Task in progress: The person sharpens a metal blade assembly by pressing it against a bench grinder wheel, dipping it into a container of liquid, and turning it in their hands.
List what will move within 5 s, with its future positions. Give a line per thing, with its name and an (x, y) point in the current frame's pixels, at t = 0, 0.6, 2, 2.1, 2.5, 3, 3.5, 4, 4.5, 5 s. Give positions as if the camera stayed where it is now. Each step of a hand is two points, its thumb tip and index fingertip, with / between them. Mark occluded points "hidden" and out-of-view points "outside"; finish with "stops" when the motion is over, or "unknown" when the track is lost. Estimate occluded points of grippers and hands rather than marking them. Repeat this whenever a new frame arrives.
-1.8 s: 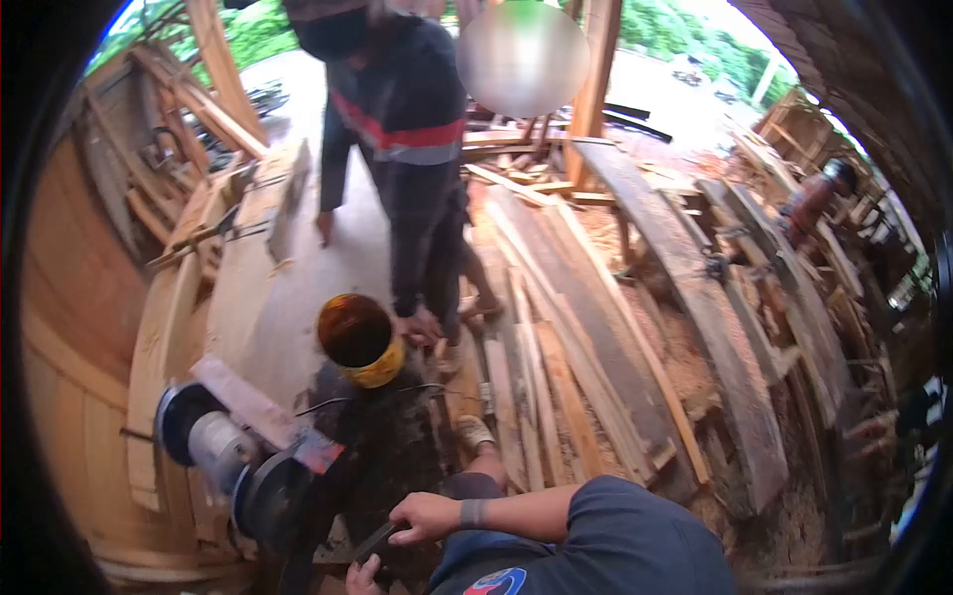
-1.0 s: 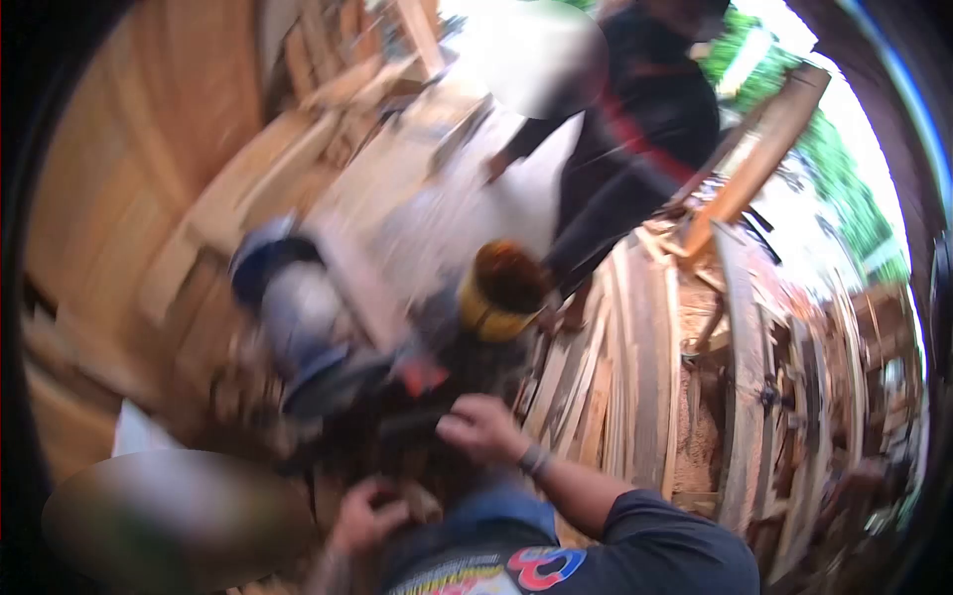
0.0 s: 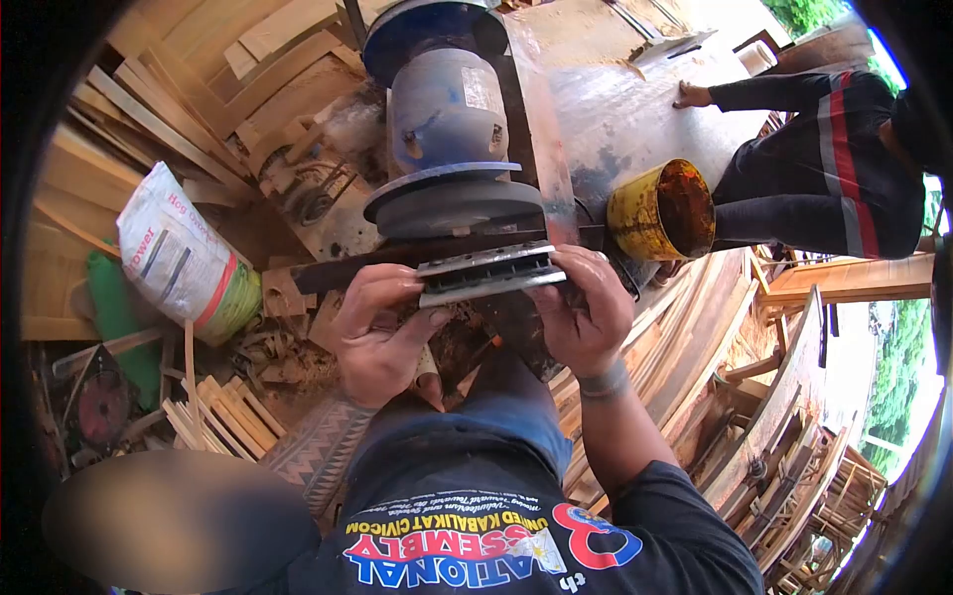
metal blade assembly: (490, 274) (468, 229) (502, 219) (493, 219) (465, 225) (442, 229) (442, 228) (495, 219) (541, 219) (522, 218)
left hand: (434, 310)/(417, 281) (432, 254)/(415, 246) (472, 238)/(453, 234) (464, 240)/(444, 235) (430, 244)/(409, 243) (408, 246)/(389, 242) (406, 245)/(385, 241) (464, 239)/(440, 239) (512, 236)/(487, 231) (492, 237)/(468, 232)
right hand: (529, 279)/(549, 254) (513, 241)/(526, 233) (542, 231)/(556, 220) (534, 232)/(548, 221) (508, 235)/(522, 225) (480, 240)/(499, 228) (487, 237)/(500, 228) (537, 230)/(550, 220) (580, 229)/(587, 221) (561, 231)/(571, 222)

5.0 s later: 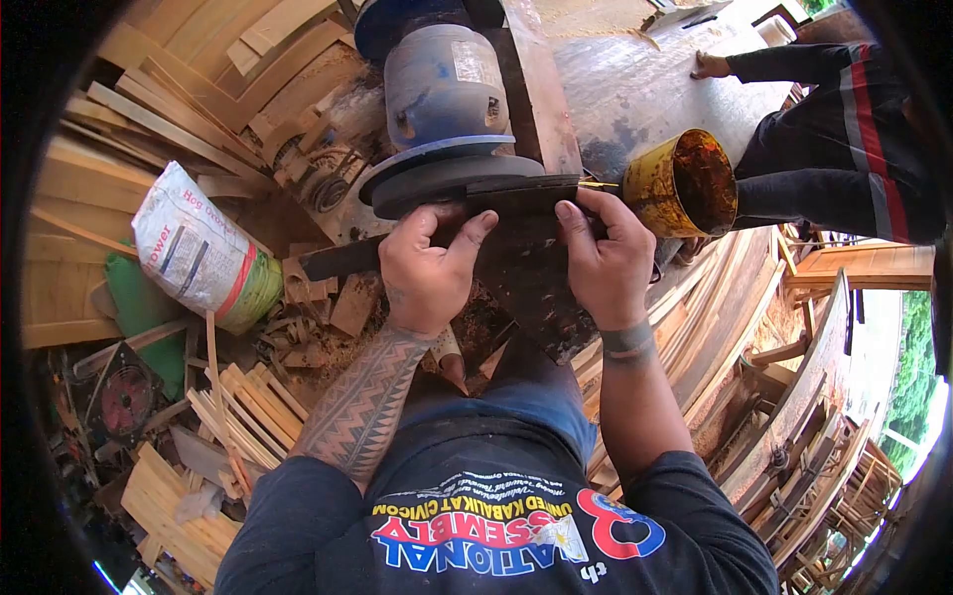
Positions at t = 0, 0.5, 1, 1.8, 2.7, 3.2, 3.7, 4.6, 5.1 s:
metal blade assembly: (521, 193) (452, 205) (423, 212) (418, 213) (524, 195) (466, 205) (419, 222) (484, 422) (479, 431)
left hand: (489, 215)/(465, 211) (416, 227)/(396, 226) (387, 232)/(373, 231) (384, 234)/(369, 234) (490, 216)/(469, 211) (433, 224)/(412, 222) (382, 243)/(362, 236) (476, 476)/(485, 491) (483, 489)/(479, 494)
right hand: (565, 206)/(576, 197) (497, 211)/(513, 202) (468, 218)/(482, 210) (459, 218)/(476, 209) (566, 202)/(579, 194) (513, 211)/(530, 200) (468, 236)/(486, 221) (501, 387)/(484, 345) (493, 389)/(477, 350)

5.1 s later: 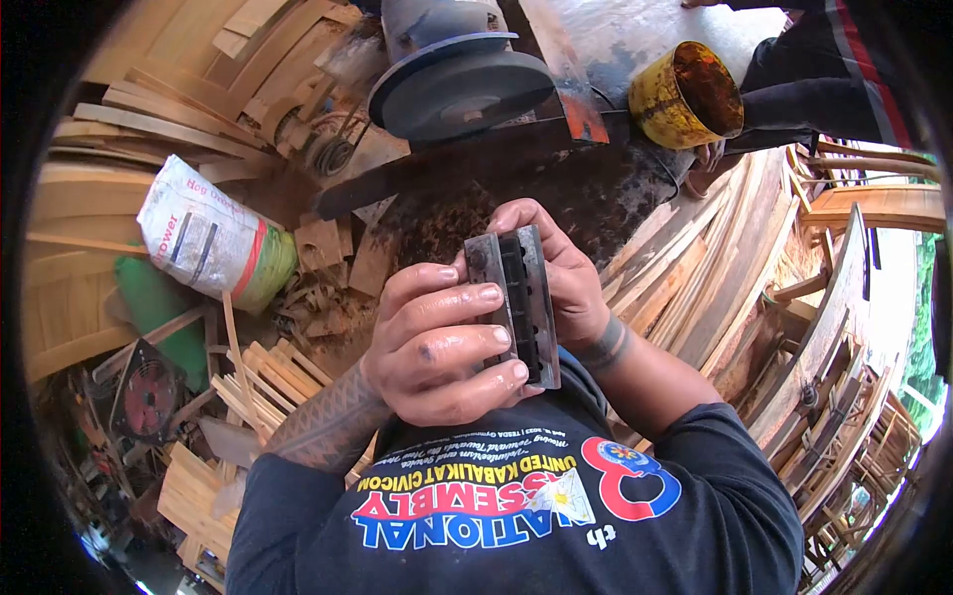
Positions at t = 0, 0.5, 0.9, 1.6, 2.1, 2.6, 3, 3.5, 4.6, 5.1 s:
metal blade assembly: (515, 308) (504, 321) (510, 310) (495, 307) (500, 314) (508, 345) (718, 168) hidden (710, 99) (722, 120)
left hand: (525, 385)/(522, 378) (517, 390)/(517, 377) (526, 388)/(523, 365) (518, 383)/(534, 370) (523, 392)/(539, 364) (535, 402)/(546, 336) (549, 375)/(549, 299) outside (482, 358)/(488, 324) (516, 294)/(515, 283)
right hand: (525, 260)/(503, 223) (517, 259)/(489, 228) (511, 258)/(485, 229) (505, 275)/(474, 239) (502, 283)/(479, 248) (523, 291)/(487, 258) (746, 132)/(734, 116) (696, 87)/(693, 87) (713, 100)/(729, 82) (731, 136)/(756, 120)

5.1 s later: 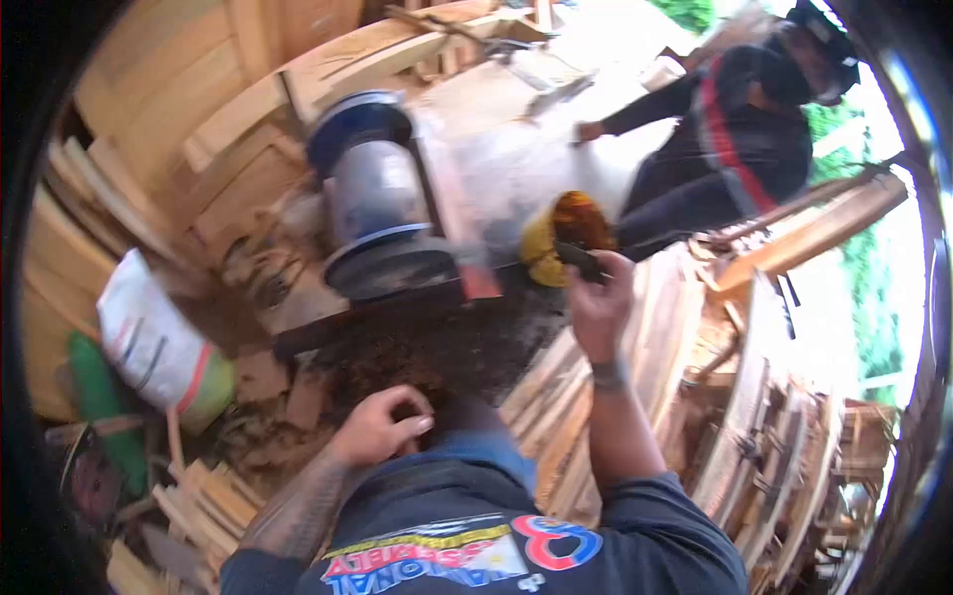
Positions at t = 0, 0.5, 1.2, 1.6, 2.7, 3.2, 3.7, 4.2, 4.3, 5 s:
metal blade assembly: (582, 263) (430, 353) (412, 311) (398, 281) (453, 262) (425, 266) (391, 277) (380, 280) (384, 277) (440, 262)
left hand: (436, 420)/(435, 411) (402, 391)/(375, 372) (389, 334)/(367, 327) (376, 298)/(357, 294) (435, 277)/(415, 279) (406, 285)/(387, 288) (369, 295)/(350, 298) (356, 298)/(337, 299) (362, 297)/(342, 298) (420, 277)/(399, 278)
right hand: (590, 274)/(610, 255) (456, 360)/(461, 316) (437, 311)/(451, 298) (432, 283)/(444, 272) (484, 262)/(491, 250) (458, 271)/(467, 259) (422, 279)/(431, 270) (411, 282)/(420, 274) (416, 279)/(426, 270) (470, 267)/(477, 258)

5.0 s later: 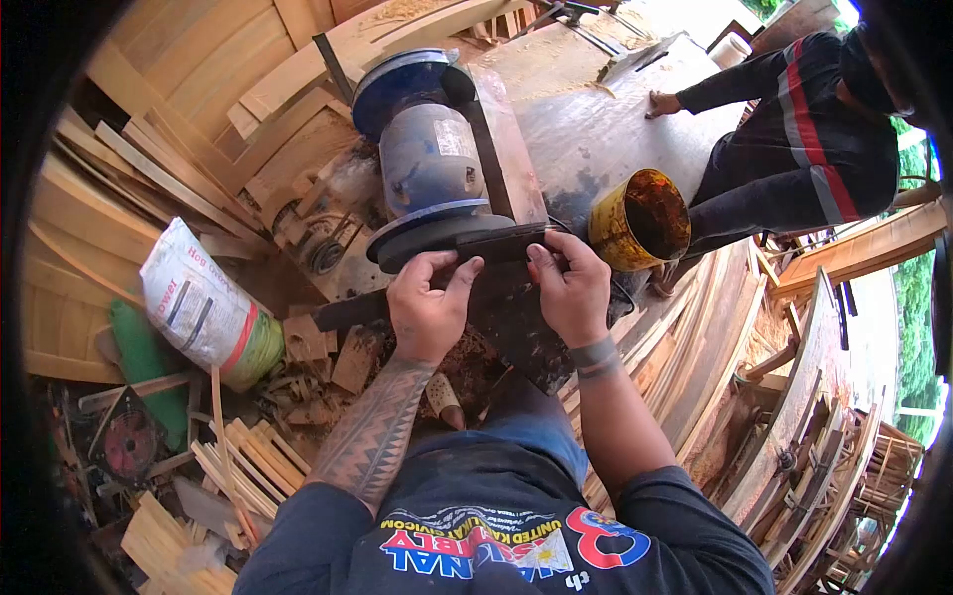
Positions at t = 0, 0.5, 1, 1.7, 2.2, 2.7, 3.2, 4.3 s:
metal blade assembly: (500, 242) (504, 242) (457, 253) (426, 261) (422, 260) (471, 248) (518, 241) (478, 249)
left hand: (476, 260)/(453, 259) (482, 262)/(458, 261) (431, 274)/(408, 271) (398, 280)/(380, 279) (394, 282)/(373, 279) (446, 269)/(422, 269) (494, 258)/(473, 257) (456, 268)/(435, 269)
right hand: (534, 250)/(542, 239) (537, 249)/(547, 236) (492, 259)/(504, 245) (461, 267)/(473, 257) (456, 266)/(469, 257) (506, 256)/(519, 243) (550, 248)/(559, 236) (514, 254)/(527, 242)

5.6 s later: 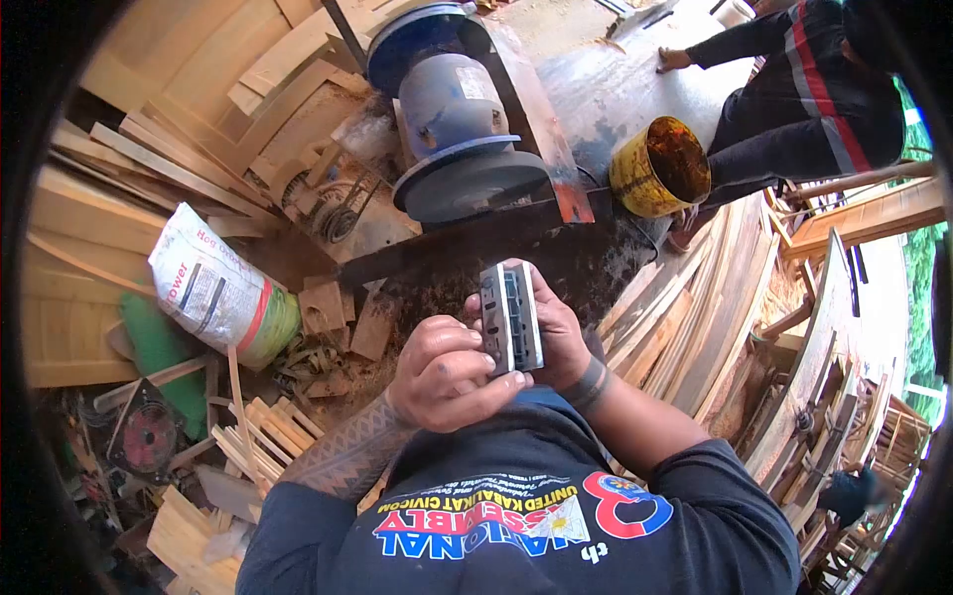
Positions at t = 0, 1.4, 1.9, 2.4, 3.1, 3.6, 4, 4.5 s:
metal blade assembly: (512, 317) (563, 322) (561, 325) (557, 324) (547, 333) (548, 333) (547, 345) (601, 370)
left hand: (519, 386)/(521, 385) (545, 371)/(541, 339) (550, 390)/(565, 347) (548, 384)/(561, 348) (559, 403)/(575, 347) (564, 401)/(579, 347) (565, 397)/(579, 345) (606, 423)/(639, 371)
right hand: (521, 288)/(504, 262) (563, 293)/(535, 269) (558, 293)/(533, 272) (558, 292)/(527, 261) (532, 315)/(514, 287) (530, 339)/(516, 304) (539, 320)/(518, 295) (589, 337)/(591, 306)

